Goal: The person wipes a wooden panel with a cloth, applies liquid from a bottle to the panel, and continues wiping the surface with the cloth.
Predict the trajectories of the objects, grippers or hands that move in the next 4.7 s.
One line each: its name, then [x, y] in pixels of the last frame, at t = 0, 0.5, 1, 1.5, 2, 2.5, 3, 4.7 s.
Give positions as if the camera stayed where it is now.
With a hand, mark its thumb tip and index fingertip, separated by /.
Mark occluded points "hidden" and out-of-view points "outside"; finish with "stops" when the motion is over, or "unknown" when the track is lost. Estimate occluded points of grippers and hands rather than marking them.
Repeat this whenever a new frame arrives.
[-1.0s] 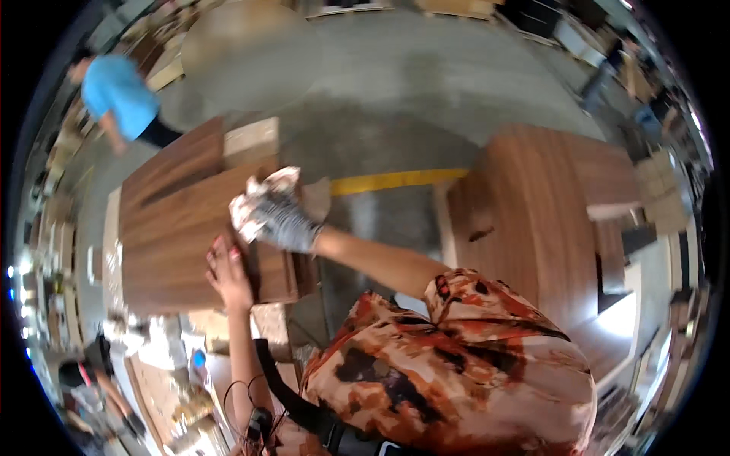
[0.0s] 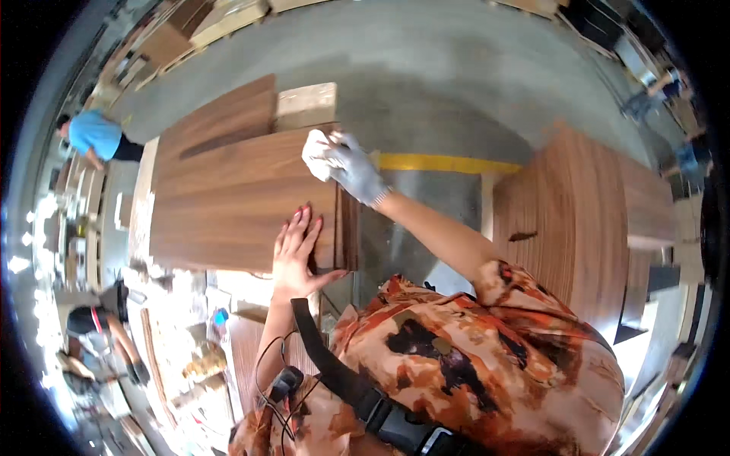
crumpled white and orange cloth: [319, 154] [345, 202] [340, 240] [334, 274] [289, 418] [285, 435] [280, 365] [230, 349]
left hand: [342, 270]/[322, 218] [341, 275]/[317, 212] [336, 266]/[321, 206] [333, 291]/[324, 261] [284, 418]/[289, 402] [282, 435]/[286, 421] [288, 407]/[280, 395] outside
right hand: [333, 167]/[329, 151] [355, 216]/[349, 205] [358, 239]/[344, 228] [358, 281]/[348, 274] [303, 416]/[289, 411] [299, 444]/[278, 432] [304, 393]/[283, 384] [234, 356]/[230, 356]

